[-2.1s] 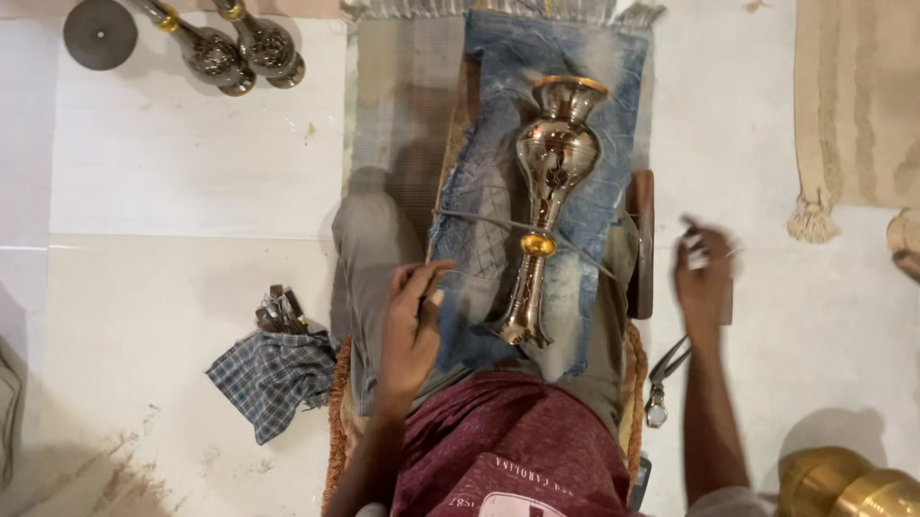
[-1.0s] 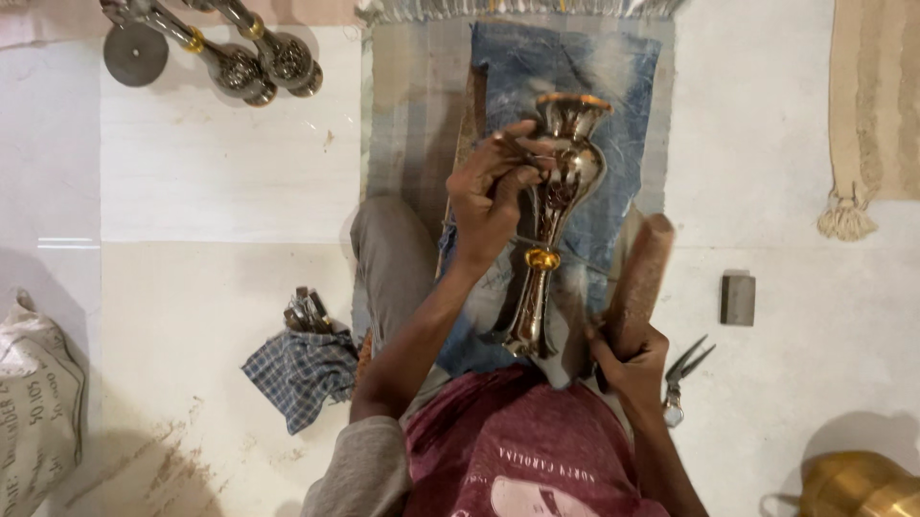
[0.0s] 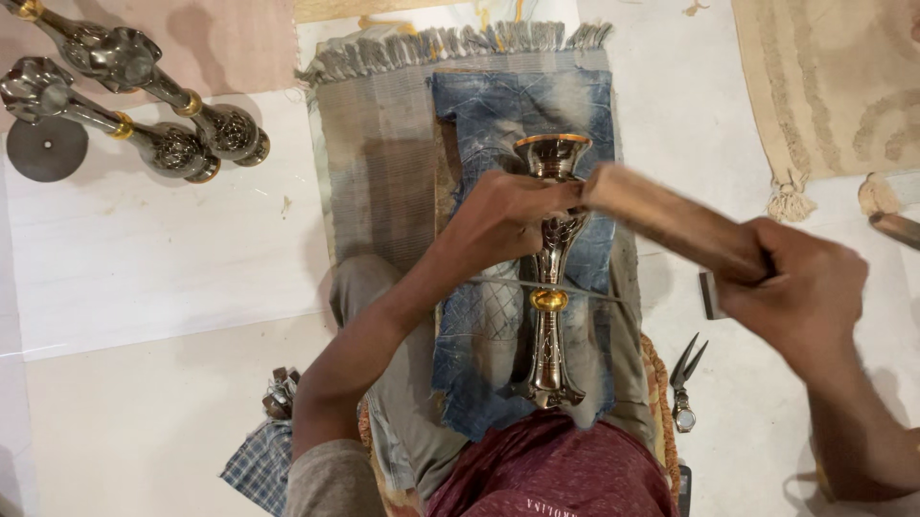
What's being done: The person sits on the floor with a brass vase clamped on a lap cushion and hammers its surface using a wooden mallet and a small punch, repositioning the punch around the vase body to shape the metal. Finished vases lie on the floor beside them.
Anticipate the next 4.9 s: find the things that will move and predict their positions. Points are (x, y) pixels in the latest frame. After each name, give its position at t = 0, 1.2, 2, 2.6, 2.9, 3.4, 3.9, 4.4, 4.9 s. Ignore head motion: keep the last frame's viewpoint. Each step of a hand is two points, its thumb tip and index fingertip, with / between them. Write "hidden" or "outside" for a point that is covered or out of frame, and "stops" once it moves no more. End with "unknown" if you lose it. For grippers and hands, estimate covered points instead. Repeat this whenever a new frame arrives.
wooden mallet stick: (712, 241) (708, 331) (702, 204) (607, 250) (556, 426) (625, 330) (692, 232) (678, 276) (669, 308)
small metal punch: (563, 205) (595, 250) (537, 219) (493, 196) (525, 186) (556, 199) (557, 210) (576, 217) (600, 249)
left hand: (542, 206)/(594, 184) (576, 211)/(626, 250) (520, 220)/(545, 204) (519, 217)/(492, 185) (535, 200)/(533, 171) (539, 205)/(575, 175) (542, 210)/(587, 185) (554, 218)/(603, 216) (576, 215)/(623, 241)
right hand: (712, 266)/(733, 261) (690, 307)/(701, 319) (741, 243)/(761, 227) (647, 287)/(625, 260) (586, 433)/(565, 394) (591, 376)/(594, 366) (705, 264)/(725, 256) (679, 298)/(698, 290) (664, 313)/(680, 308)

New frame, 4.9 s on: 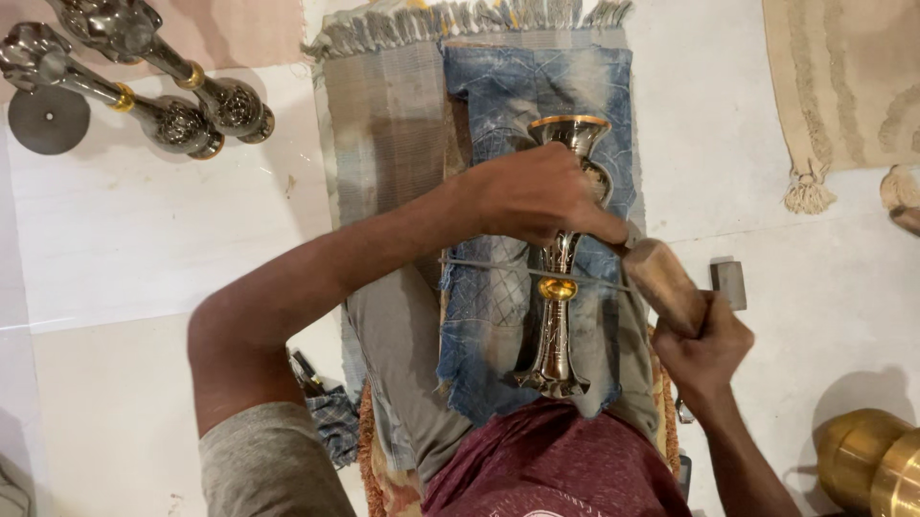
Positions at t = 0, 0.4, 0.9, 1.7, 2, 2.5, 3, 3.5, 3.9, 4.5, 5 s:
wooden mallet stick: (678, 299) (728, 250) (689, 185) (706, 198) (703, 223) (724, 296) (739, 231) (698, 195) (718, 214) (713, 245) (725, 290)
small metal punch: (611, 237) (559, 204) (513, 223) (536, 208) (573, 200) (595, 236) (545, 215) (539, 205) (525, 224) (530, 223) (571, 225)
left hand: (587, 201)/(635, 230) (538, 203)/(575, 190) (520, 202)/(532, 187) (536, 210)/(575, 179) (540, 216)/(580, 193) (572, 207)/(610, 223) (534, 223)/(557, 197) (535, 195)/(547, 177) (527, 209)/(551, 191) (528, 230)/(562, 200) (553, 223)/(594, 217)
right hand: (672, 304)/(689, 300) (740, 289)/(755, 266) (746, 227)/(745, 196) (719, 243)/(732, 225) (712, 257)/(732, 240) (697, 295)/(713, 275) (761, 276)/(781, 261) (697, 249)/(682, 166) (725, 272)/(705, 174) (728, 285)/(706, 218) (735, 318)/(748, 262)

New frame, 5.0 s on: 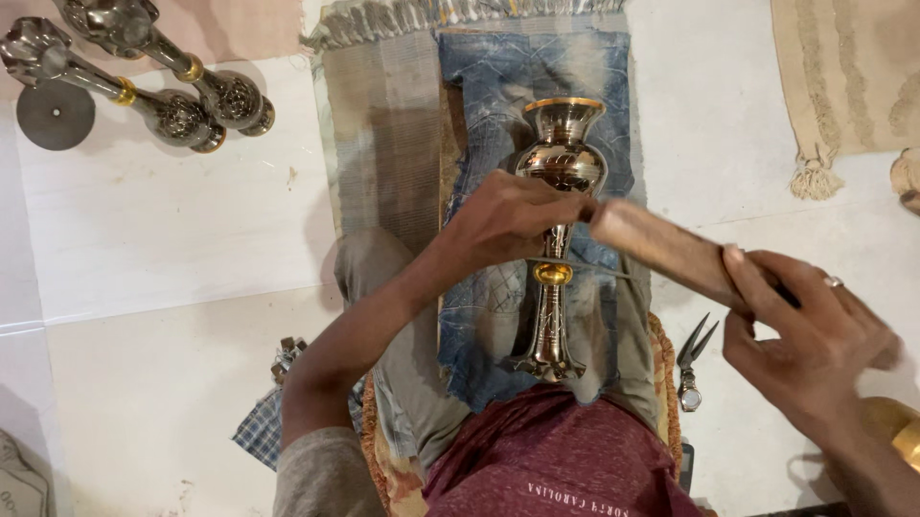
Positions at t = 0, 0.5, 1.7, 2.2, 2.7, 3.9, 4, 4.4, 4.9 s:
wooden mallet stick: (726, 276) (726, 249) (695, 184) (682, 245) (693, 244) (657, 199) (725, 208) (711, 223) (661, 278)
small metal punch: (571, 213) (560, 200) (526, 199) (540, 208) (537, 210) (499, 243) (503, 247) (515, 228) (566, 223)
left hand: (553, 212)/(592, 204) (532, 210)/(572, 186) (518, 212)/(532, 184) (531, 226)/(564, 204) (520, 217)/(556, 195) (507, 225)/(516, 212) (511, 230)/(520, 213) (522, 230)/(540, 201) (548, 226)/(589, 216)
right hand: (737, 305)/(749, 247) (726, 283)/(739, 221) (719, 223)/(654, 162) (689, 267)/(683, 226) (708, 274)/(705, 212) (688, 216)/(608, 182) (692, 223)/(617, 189) (711, 254)/(662, 202) (669, 318)/(684, 265)

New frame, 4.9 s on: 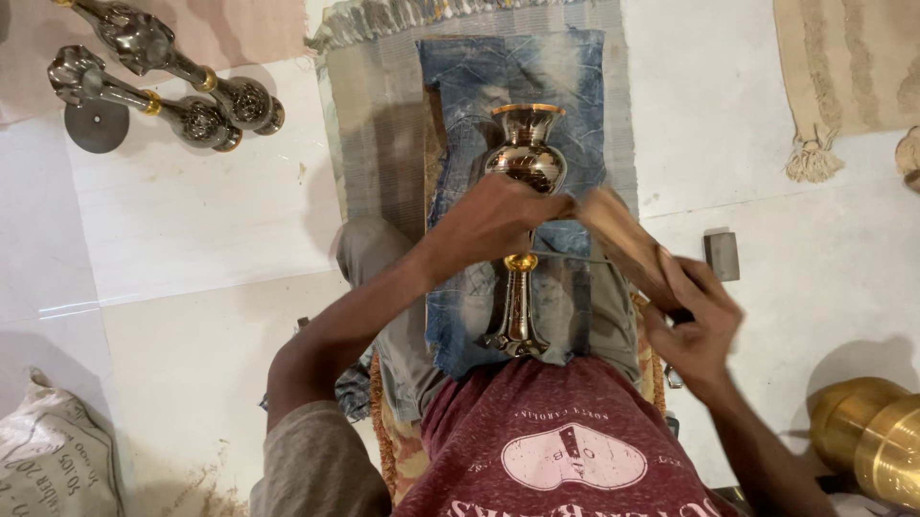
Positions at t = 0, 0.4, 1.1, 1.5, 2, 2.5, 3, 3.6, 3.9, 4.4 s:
wooden mallet stick: (647, 263) (639, 297) (649, 149) (693, 102) (690, 109) (675, 98) (578, 347) (549, 376) (623, 290) (676, 134)
small metal punch: (555, 211) (494, 151) (514, 156) (503, 178) (507, 190) (514, 152) (431, 218) (504, 175) (493, 188) (501, 185)
left hand: (537, 214)/(575, 205) (505, 167)/(497, 136) (507, 155)/(514, 136) (507, 167)/(507, 143) (517, 161)/(516, 148) (514, 155)/(517, 127) (446, 221)/(432, 197) (513, 183)/(516, 161) (505, 190)/(509, 171) (507, 191)/(515, 171)
right hand: (656, 301)/(667, 251) (618, 323)/(647, 268) (659, 192)/(632, 121) (687, 161)/(582, 96) (699, 154)/(576, 117) (678, 120)/(592, 61) (572, 346)/(562, 327) (557, 349)/(557, 330) (596, 326)/(601, 312) (675, 161)/(585, 129)

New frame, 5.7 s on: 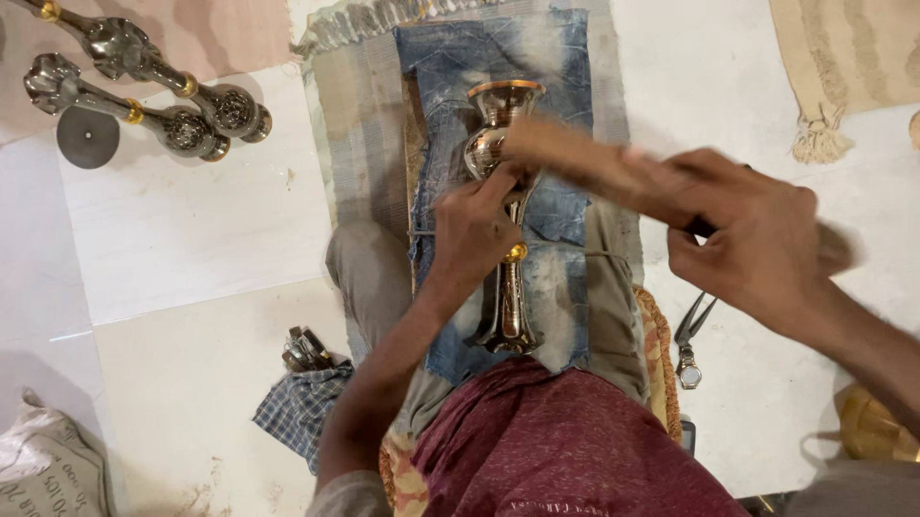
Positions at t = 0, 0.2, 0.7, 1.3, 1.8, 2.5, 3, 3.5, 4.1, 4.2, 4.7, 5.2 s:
wooden mallet stick: (676, 194) (662, 229) (634, 298) (643, 276) (629, 263) (603, 184) (622, 171) (673, 214) (656, 313) (628, 311) (575, 375) (557, 388)
small metal punch: (510, 180) (537, 182) (544, 179) (565, 194) (556, 191) (491, 182) (498, 197) (550, 176) (563, 223) (565, 232) (454, 126) (497, 157)
left hand: (505, 207)/(524, 165) (516, 188)/(552, 165) (518, 182)/(552, 163) (536, 177)/(575, 176) (528, 180)/(565, 177) (486, 185)/(490, 163) (500, 187)/(514, 163) (518, 189)/(553, 164) (548, 203)/(575, 212) (553, 216)/(571, 221) (466, 120)/(472, 113) (508, 163)/(502, 137)
right hand: (682, 216)/(639, 161) (667, 266)/(661, 198) (614, 339)/(643, 281) (608, 301)/(650, 258) (636, 307)/(653, 256) (635, 227)/(612, 149) (676, 200)/(608, 147) (673, 255)/(674, 186) (622, 306)/(633, 288) (616, 308)/(627, 290) (576, 360)/(579, 329) (560, 357)/(552, 341)

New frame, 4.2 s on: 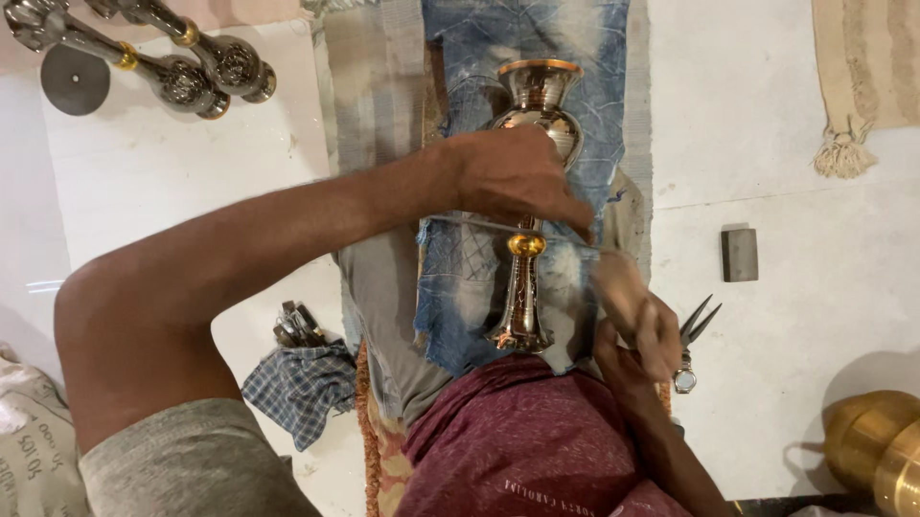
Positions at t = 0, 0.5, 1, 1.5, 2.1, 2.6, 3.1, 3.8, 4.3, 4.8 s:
wooden mallet stick: (632, 313) (573, 372) (553, 385) (650, 313) (656, 306) (676, 224) (684, 190) (667, 198) (675, 198) (672, 254)
small metal punch: (578, 227) (477, 106) (517, 143) (582, 186) (581, 208) (567, 177) (511, 172) (514, 175) (516, 176) (565, 183)
left hand: (568, 209)/(585, 217) (490, 101)/(499, 93) (527, 151)/(525, 122) (548, 172)/(594, 171) (568, 178)/(599, 195) (535, 177)/(576, 164) (513, 163)/(516, 149) (494, 182)/(499, 181) (509, 185)/(532, 159) (527, 184)/(560, 175)
right hand: (620, 308)/(635, 292) (575, 357)/(581, 327) (559, 353)/(552, 337) (631, 340)/(652, 293) (638, 314)/(661, 284) (684, 267)/(700, 207) (697, 235)/(674, 147) (678, 231)/(587, 172) (694, 228)/(657, 170) (652, 283)/(678, 221)

